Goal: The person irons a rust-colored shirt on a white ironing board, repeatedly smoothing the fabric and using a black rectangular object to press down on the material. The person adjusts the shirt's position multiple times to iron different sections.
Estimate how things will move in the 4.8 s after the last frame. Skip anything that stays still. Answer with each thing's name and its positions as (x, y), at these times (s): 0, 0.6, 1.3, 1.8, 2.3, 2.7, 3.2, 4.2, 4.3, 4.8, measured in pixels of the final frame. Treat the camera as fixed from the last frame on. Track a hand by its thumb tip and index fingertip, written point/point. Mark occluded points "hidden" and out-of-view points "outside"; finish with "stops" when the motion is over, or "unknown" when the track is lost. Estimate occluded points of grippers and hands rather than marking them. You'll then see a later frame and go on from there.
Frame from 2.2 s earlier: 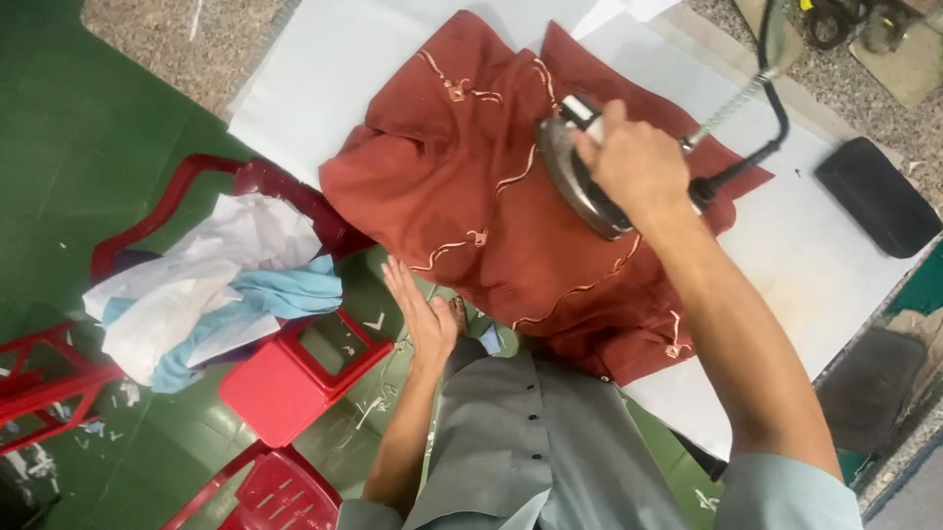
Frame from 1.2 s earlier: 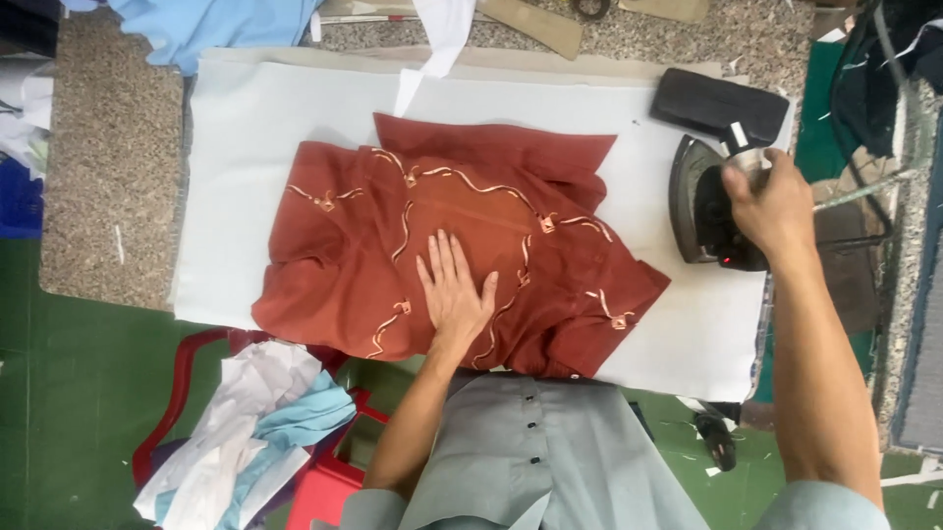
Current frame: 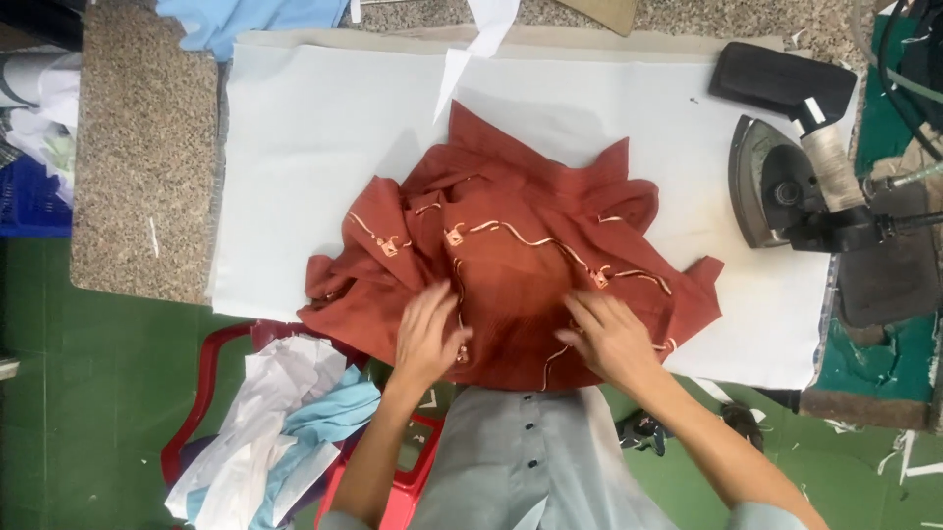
steam iron: (793, 185) (793, 185) (792, 189) (636, 245) (488, 227) (566, 234) (526, 244) (795, 200) (796, 192) (793, 202)
left hand: (472, 331)/(455, 297) (540, 244)/(512, 194) (595, 290)/(574, 262) (500, 237)/(476, 209) (403, 283)/(371, 238) (446, 366)/(401, 331) (413, 423)/(369, 389) (535, 273)/(490, 240) (534, 274)/(491, 239) (537, 174)/(533, 120)
right hand: (558, 335)/(565, 298) (573, 256)/(593, 214) (818, 191)/(844, 151) (622, 227)/(651, 194) (440, 221)/(469, 203) (528, 224)/(560, 208) (479, 225)/(518, 207) (809, 147)/(839, 164) (805, 137)/(840, 154) (696, 246)/(718, 213)

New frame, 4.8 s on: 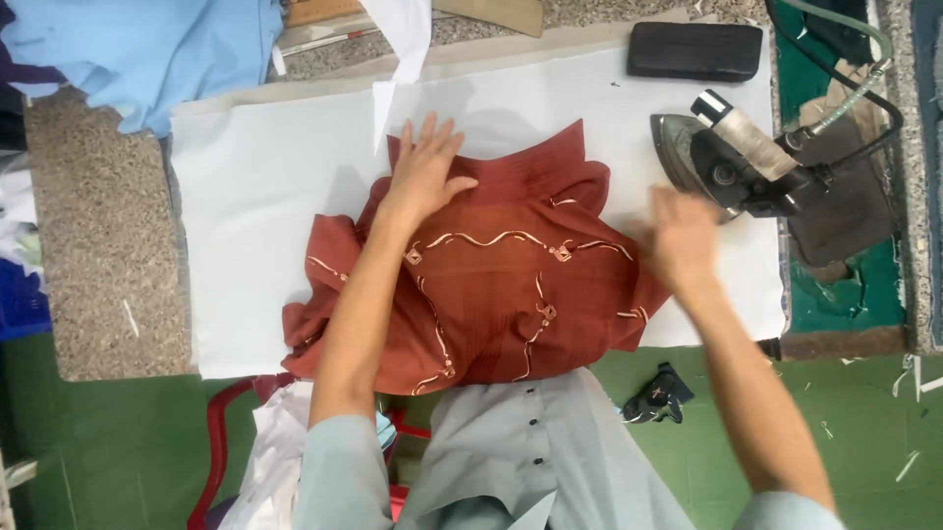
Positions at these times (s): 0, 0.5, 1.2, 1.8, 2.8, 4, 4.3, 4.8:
steam iron: (725, 165) (725, 165) (725, 165) (725, 165) (725, 165) (703, 121) stops
rust-colored shirt: (474, 268) (449, 232) (456, 263) (434, 296) (376, 343) (442, 249) stops
left hand: (478, 187)/(463, 137) (320, 107)/(299, 76) (419, 372)/(407, 376) (482, 257)/(466, 226) (354, 385)/(363, 381) (506, 250)/(514, 256) (582, 321)/(594, 302) (472, 366)/(442, 325)
right hand: (641, 224)/(652, 190) (542, 135)/(540, 105) (597, 363)/(612, 363) (525, 234)/(536, 213) (495, 360)/(481, 354) (677, 139)/(703, 87) (634, 269)/(667, 249) (629, 316)/(623, 310)

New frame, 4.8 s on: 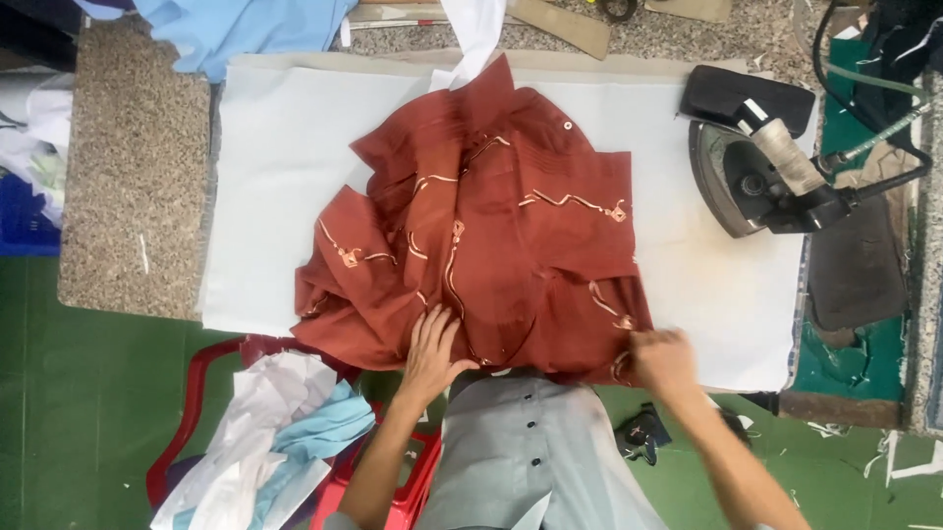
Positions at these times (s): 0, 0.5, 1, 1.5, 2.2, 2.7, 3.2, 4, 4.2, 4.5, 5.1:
steam iron: (751, 177) (751, 177) (751, 177) (751, 177) (751, 177) (751, 177) (759, 170) (549, 190) (553, 220) (543, 183) (492, 277)
rust-colored shirt: (474, 243) (473, 246) (481, 268) (491, 234) (485, 253) stops
left hand: (481, 365)/(459, 319) (447, 337)/(442, 336) (509, 295)/(506, 276) (485, 128)/(472, 139) (493, 335)/(489, 318) (514, 330)/(500, 282) (638, 295)/(618, 250) (518, 266)/(473, 230) (516, 266)/(473, 230) (516, 265)/(474, 231) (434, 386)/(382, 351)
right hand: (639, 346)/(633, 340) (600, 260)/(602, 264) (560, 227)/(607, 172) (607, 126)/(602, 108) (564, 334)/(566, 287) (670, 225)/(675, 211) (821, 205)/(807, 148) (513, 149)/(548, 145) (524, 181)/(562, 181) (512, 137)/(545, 137) (447, 296)/(464, 272)

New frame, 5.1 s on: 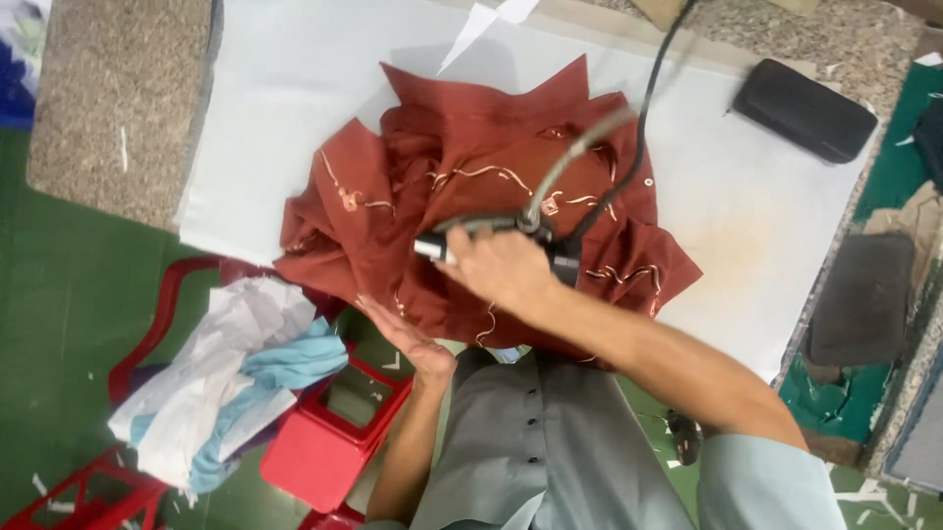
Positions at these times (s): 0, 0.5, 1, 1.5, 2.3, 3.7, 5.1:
steam iron: (494, 253) (584, 244) (773, 271) (799, 238) (795, 252) (795, 252) (602, 259)
rust-colored shirt: (486, 213) (486, 213) (486, 213) (486, 213) (471, 198) (477, 206) (477, 206)
left hand: (411, 355)/(363, 308) (506, 304)/(456, 249) (543, 247)/(499, 204) (504, 134)/(474, 74) (425, 164)/(417, 132) (560, 235)/(575, 190) (456, 237)/(432, 188)
right hand: (442, 266)/(465, 242) (538, 244)/(571, 227) (764, 233)/(797, 252) (810, 283)/(857, 247) (601, 224)/(628, 195) (557, 248)/(582, 220) (589, 248)/(629, 235)

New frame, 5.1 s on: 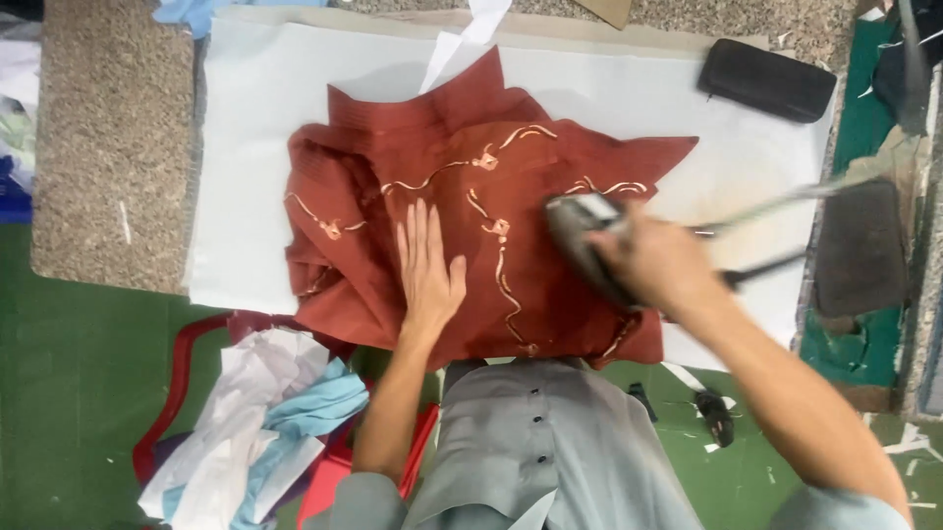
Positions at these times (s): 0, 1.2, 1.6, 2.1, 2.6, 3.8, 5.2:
steam iron: (607, 247) (756, 211) (757, 211) (757, 211) (757, 211) (765, 210) (766, 241)
left hand: (463, 252)/(434, 209) (604, 188)/(612, 125) (459, 304)/(453, 303) (445, 269)/(442, 255) (568, 167)/(570, 112) (632, 302)/(633, 260) (505, 259)/(465, 224)
right hand: (593, 239)/(628, 221) (751, 189)/(793, 169) (689, 238)/(710, 205) (587, 195)/(599, 191) (672, 214)/(709, 192) (773, 181)/(780, 182) (765, 202)/(793, 215)

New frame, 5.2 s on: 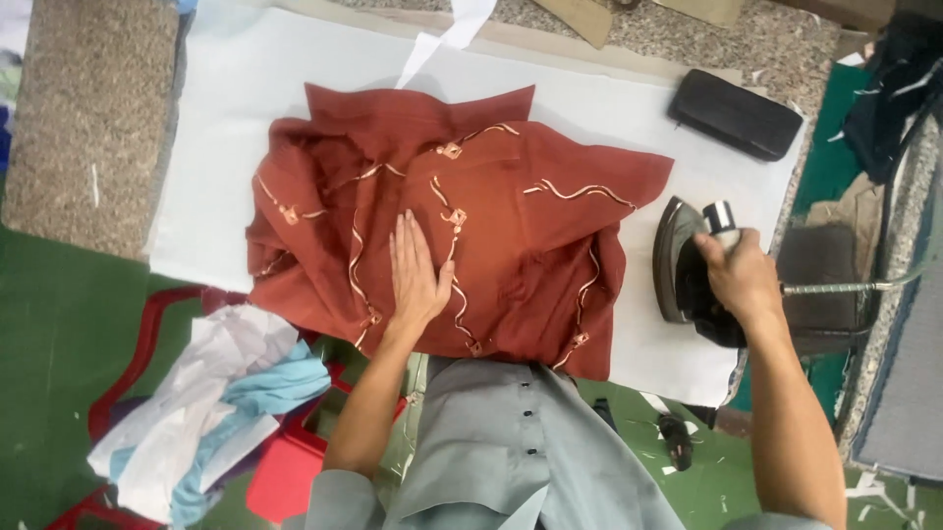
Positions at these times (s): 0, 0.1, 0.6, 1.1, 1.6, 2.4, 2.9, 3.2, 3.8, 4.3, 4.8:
steam iron: (704, 271) (698, 255) (692, 243) (692, 243) (692, 243) (692, 243) (581, 267) (443, 234) (448, 244) (497, 260) (538, 269)
left hand: (449, 260)/(413, 221) (442, 267)/(412, 227) (396, 280)/(384, 288) (303, 232)/(301, 220) (502, 280)/(498, 236) (560, 318)/(560, 265) (446, 286)/(410, 249) (444, 297)/(404, 263) (398, 340)/(355, 310) (428, 311)/(387, 277) (466, 276)/(428, 238)
right hand: (702, 232)/(732, 248) (700, 221)/(727, 233) (485, 145)/(510, 138) (463, 201)/(479, 162) (497, 235)/(501, 206) (728, 293)/(735, 273) (563, 263)/(592, 230) (387, 216)/(426, 204) (392, 226)/(431, 218) (459, 248)/(493, 239) (507, 261)/(535, 250)

